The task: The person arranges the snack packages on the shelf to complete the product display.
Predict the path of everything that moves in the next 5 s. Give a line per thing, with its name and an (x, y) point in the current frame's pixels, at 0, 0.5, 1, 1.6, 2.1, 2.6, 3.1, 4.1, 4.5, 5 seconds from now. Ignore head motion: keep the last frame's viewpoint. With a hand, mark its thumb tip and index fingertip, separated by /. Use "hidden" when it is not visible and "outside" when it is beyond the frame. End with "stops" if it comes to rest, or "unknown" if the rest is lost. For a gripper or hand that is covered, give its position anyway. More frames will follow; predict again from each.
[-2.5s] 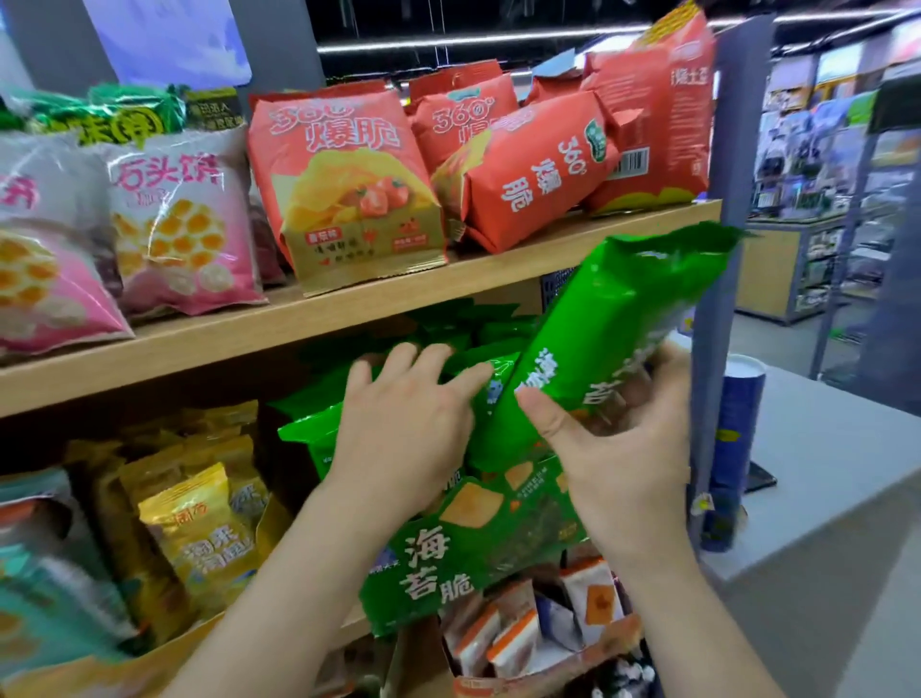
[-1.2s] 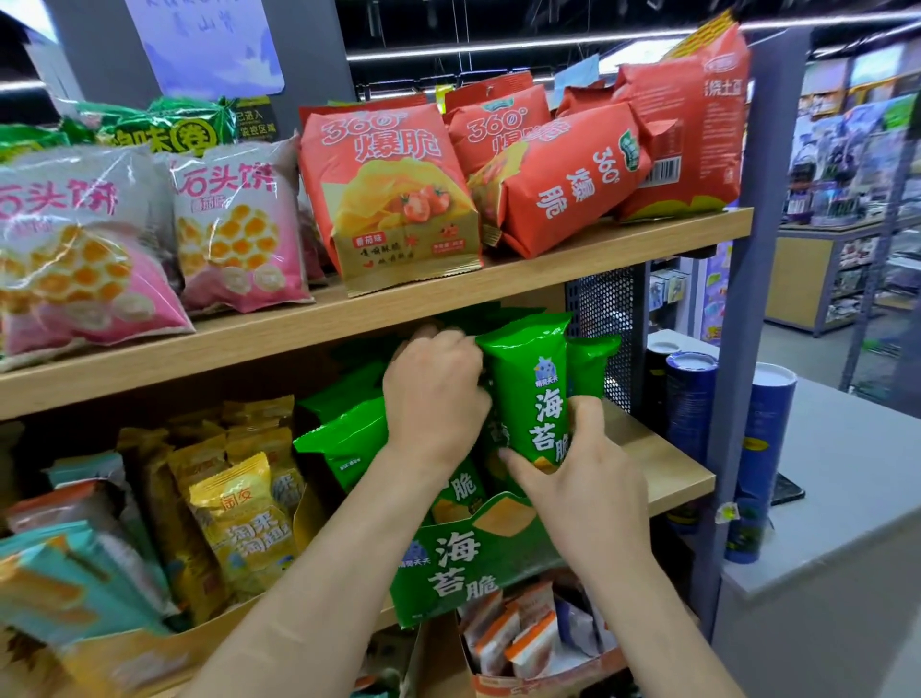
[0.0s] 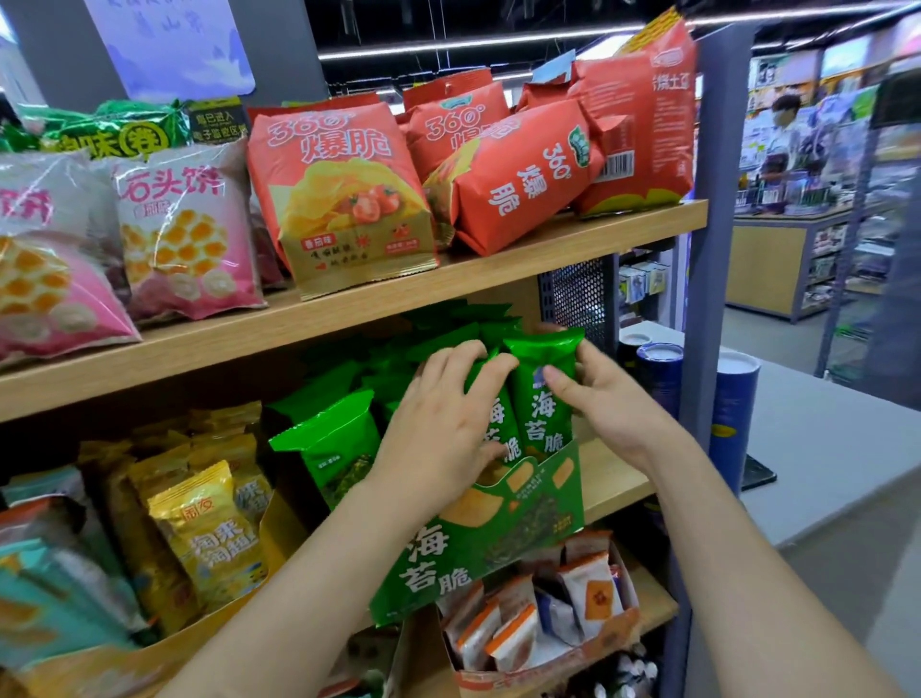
green seaweed snack packet: (492, 410) (459, 380) stops
green seaweed snack packet: (544, 391) (539, 394) (523, 379) (516, 362) stops
green seaweed display box: (482, 533) (489, 522) (465, 497) (451, 472) stops
long teal snack packets: (50, 604) (50, 604) (50, 604) (50, 604) (50, 604) (73, 582) (93, 534) outside (188, 649) (182, 678)
long teal snack packet: (65, 489) (65, 489) (65, 489) (65, 489) (65, 489) (65, 489) (65, 489) (65, 489) (85, 563) outside
white and orange cake packet: (50, 521) (50, 521) (50, 521) (50, 521) (50, 521) (50, 521) outside outside outside outside
left hand: (508, 446)/(508, 351) (484, 570)/(488, 466) (448, 516)/(460, 420) (384, 554)/(394, 511) outside (27, 610)/(4, 565) outside outside (68, 545)/(43, 513) outside
right hand: (541, 369)/(529, 342) (535, 358)/(545, 333) (530, 380)/(531, 380) (442, 506)/(427, 462) (157, 673)/(147, 619) (32, 624)/(83, 541) (15, 552)/(77, 494) outside/(152, 623) outside/(121, 642) outside

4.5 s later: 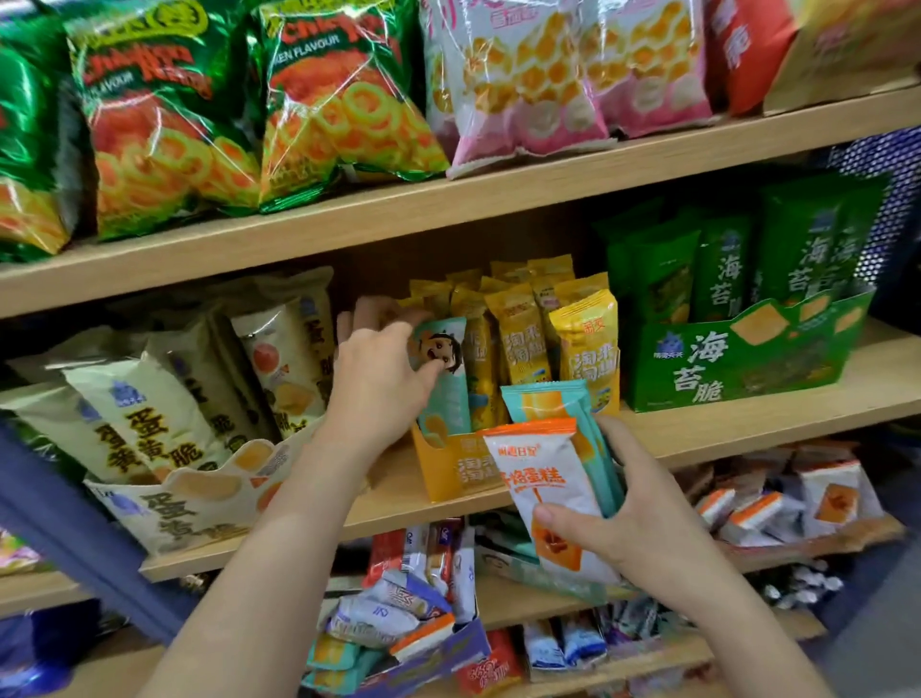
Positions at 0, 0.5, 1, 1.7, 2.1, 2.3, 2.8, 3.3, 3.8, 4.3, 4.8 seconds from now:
long teal snack packets: (568, 446) (632, 453) (623, 618) (625, 673) (624, 611) (613, 606) (655, 612) (701, 662) (696, 684) (705, 658) (700, 649)
long teal snack packet: (443, 374) (412, 405) (518, 592) (565, 583) (554, 584) (558, 614) (599, 622) (611, 579) (612, 620) (571, 556) (585, 571)
white and orange cake packet: (551, 496) (622, 530) outside (595, 640) (606, 628) (610, 639) (656, 643) (671, 625) (675, 636) (686, 606) (677, 592)
teal snack display box: (543, 550) (543, 550) (543, 550) (543, 550) (543, 550) (543, 550) (562, 555) (562, 573) stops
purple wafer display box: (410, 640) (410, 640) (410, 640) (410, 640) (374, 622) (369, 604) stops
left hand: (442, 355)/(412, 329) (424, 412)/(400, 374) (534, 568)/(515, 547) (498, 628)/(493, 583) (436, 610)/(441, 561) (457, 593)/(469, 546) (534, 610)/(532, 610) (601, 597)/(604, 586) (603, 614)/(616, 600) (546, 552)/(552, 528) (544, 558)/(582, 524)
right hand: (529, 510)/(554, 423) (650, 615)/(599, 468) outside/(598, 605) (573, 644)/(592, 606) (593, 648)/(600, 565) (616, 668)/(584, 554) (665, 670)/(621, 566) (659, 619)/(639, 589) (670, 625)/(644, 603) (678, 586)/(667, 576) (675, 562)/(669, 557)

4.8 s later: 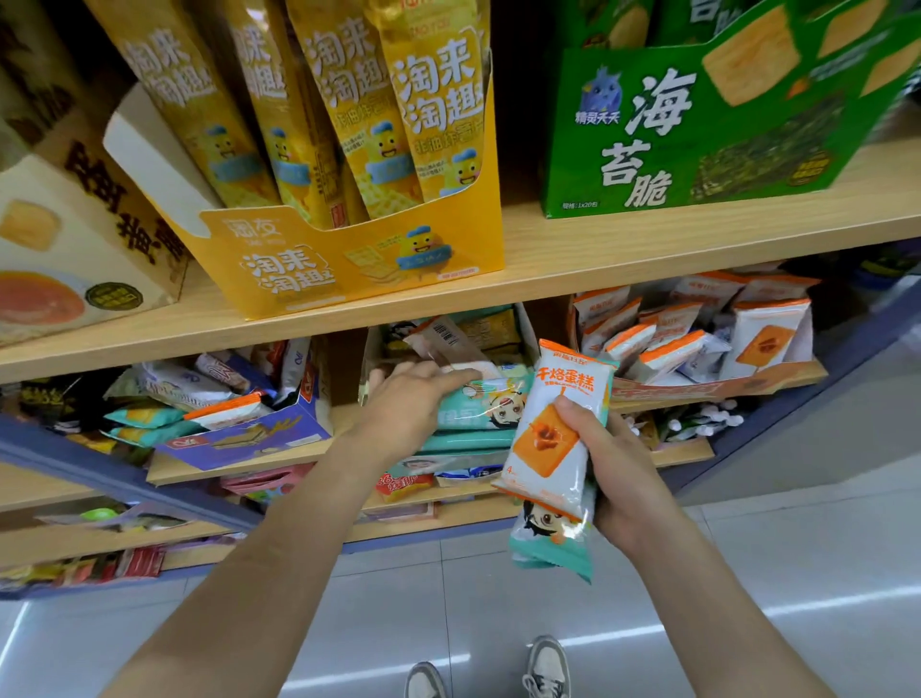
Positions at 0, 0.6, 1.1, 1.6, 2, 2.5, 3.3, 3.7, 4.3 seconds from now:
long teal snack packets: (561, 482) (534, 433) (565, 439) (565, 434) (533, 464) (496, 454) (514, 416) stops
white and orange cake packet: (554, 429) (497, 391) (451, 401) (477, 397) (479, 395) (456, 378) (373, 439) (455, 443) (674, 446)
white and orange cake packet: (446, 343) (446, 343) (446, 343) (446, 343) hidden hidden (356, 531) (498, 503) (716, 461)
left hand: (425, 389)/(476, 356) (502, 412)/(493, 395) (432, 417)/(421, 393) (458, 418)/(441, 393) (471, 407)/(463, 363) (447, 410)/(418, 368) (411, 467)/(384, 429) (494, 463)/(499, 460) (700, 484)/(674, 433)
right hand: (554, 399)/(555, 394) (517, 400)/(521, 376) (548, 425)/(545, 409) (564, 412)/(561, 399) (532, 441)/(526, 427) (502, 429)/(505, 423) (468, 424)/(459, 424) (503, 479)/(489, 442) (711, 419)/(667, 399)

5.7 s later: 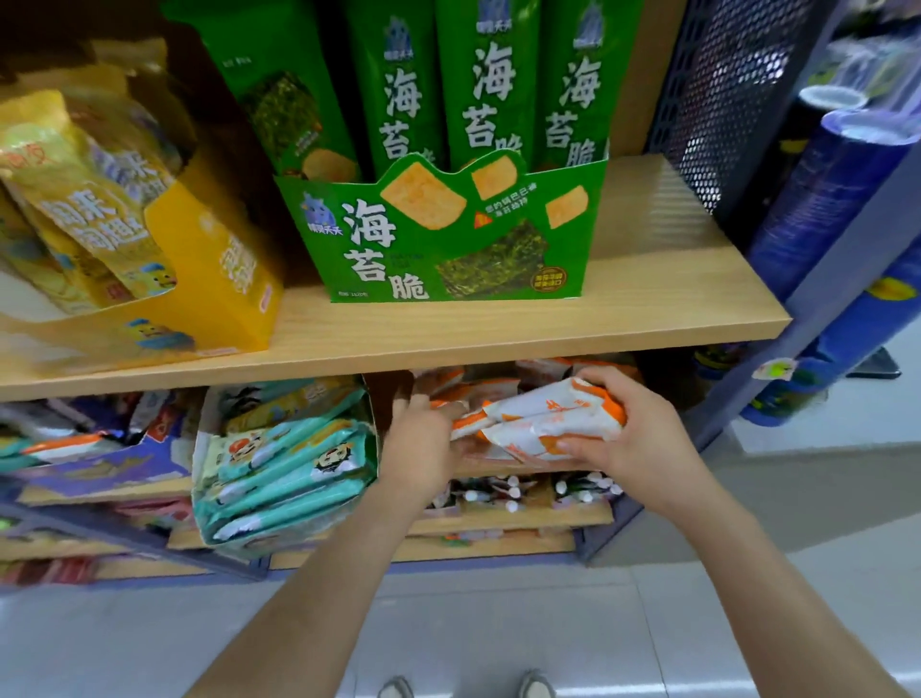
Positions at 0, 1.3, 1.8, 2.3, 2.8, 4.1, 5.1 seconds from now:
white and orange cake packet: (525, 407) (473, 415) (474, 420) (462, 418) stops
white and orange cake packet: (554, 429) (510, 422) (509, 434) (569, 422) stops
blue and white wafer packet: hidden (535, 403) (529, 396) (584, 427) (570, 496) (557, 466) (434, 476)
red and white wafer packet: hidden hidden hidden (621, 409) hidden (686, 387) (506, 547)
left hand: (458, 436)/(464, 400) (482, 440)/(488, 410) (502, 457)/(502, 425) (560, 462)/(540, 371) (573, 514)/(569, 487) (568, 483)/(550, 460) (438, 510)/(433, 470)
right hand: (554, 448)/(568, 385) (564, 420)/(553, 399) (547, 420)/(545, 408) (610, 469)/(627, 469) (590, 421)/(584, 382) (741, 386)/(743, 384) (500, 471)/(485, 470)

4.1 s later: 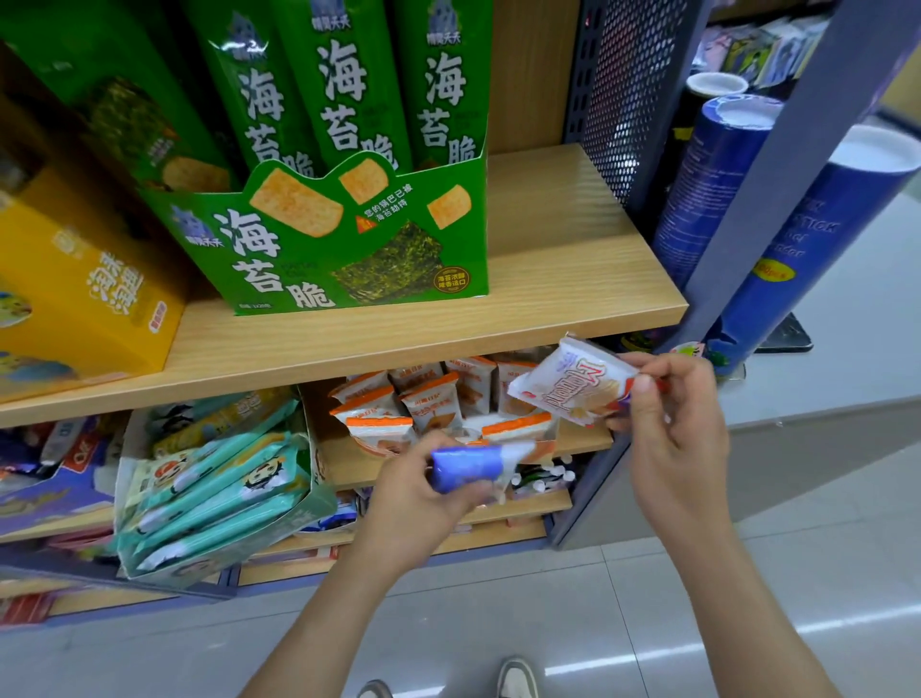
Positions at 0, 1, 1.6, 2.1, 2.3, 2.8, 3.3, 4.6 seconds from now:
purple wafer display box: (50, 486) (50, 486) (50, 486) (50, 486) (50, 486) (50, 486) (32, 496) outside
blue and white wafer packet: (478, 466) (334, 490) (418, 474) (372, 465) (315, 482) (188, 526) (2, 548) outside
red and white wafer packet: (578, 381) (403, 558) (438, 492) (382, 483) (317, 489) (165, 527) outside outside
left hand: (491, 481)/(472, 460) (332, 528)/(320, 489) (406, 492)/(370, 395) (338, 481)/(359, 435) (195, 508)/(229, 485) (137, 574)/(139, 529) outside outside
right hand: (640, 374)/(637, 374) (412, 478)/(391, 480) (423, 455)/(448, 359) (367, 478)/(393, 392) (310, 501)/(333, 399) (170, 548)/(196, 502) (5, 588)/(9, 516) outside

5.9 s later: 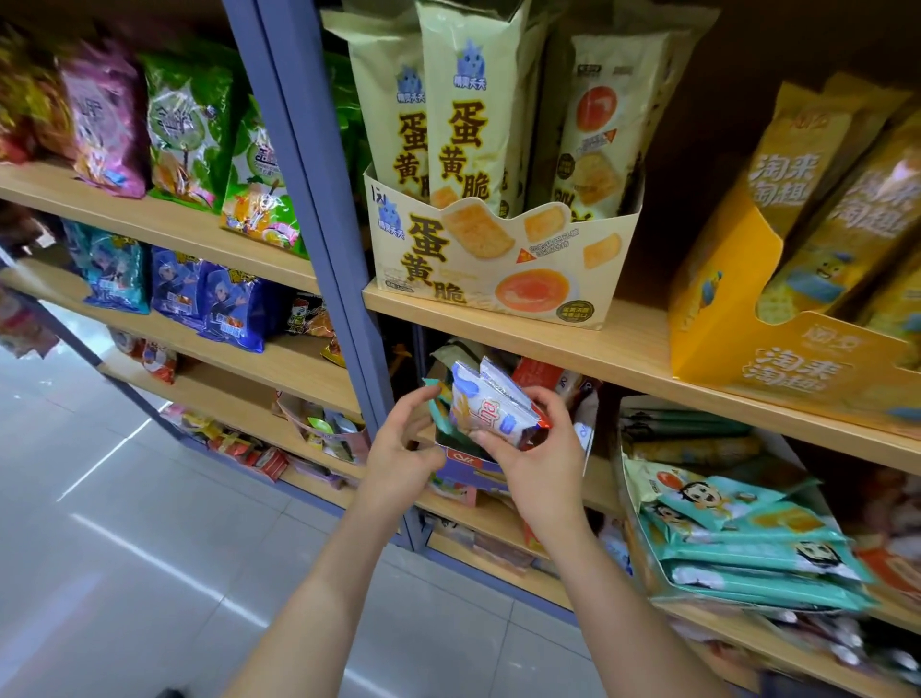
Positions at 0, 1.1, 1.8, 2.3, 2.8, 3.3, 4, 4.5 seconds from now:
blue and white wafer packet: (486, 410) (398, 436) (502, 454) (568, 467) (556, 492) (580, 530) (567, 483) (551, 486)
red and white wafer packet: (511, 396) (431, 421) (515, 437) (580, 455) (568, 494) (597, 536) (579, 483) (563, 487)
blue and white wafer packet: hidden (502, 395) (517, 470) (569, 475) (553, 496) (576, 533) (563, 488) (549, 490)
white and orange cake packet: (531, 426) (531, 426) (531, 426) (531, 426) (531, 426) (538, 451) (446, 387) (445, 382)
left hand: (445, 456)/(445, 386) (415, 437)/(416, 423) (522, 490)/(500, 426) (455, 440)/(462, 400) (470, 418)/(466, 387) (532, 444)/(535, 431) (410, 369)/(401, 370) (406, 383)/(397, 385)
right hand: (472, 433)/(514, 390) (517, 398)/(526, 377) (496, 460)/(510, 423) (565, 457)/(570, 433) (555, 475)/(576, 466) (585, 520)/(607, 507) (567, 469)/(590, 462) (555, 464)/(582, 464)

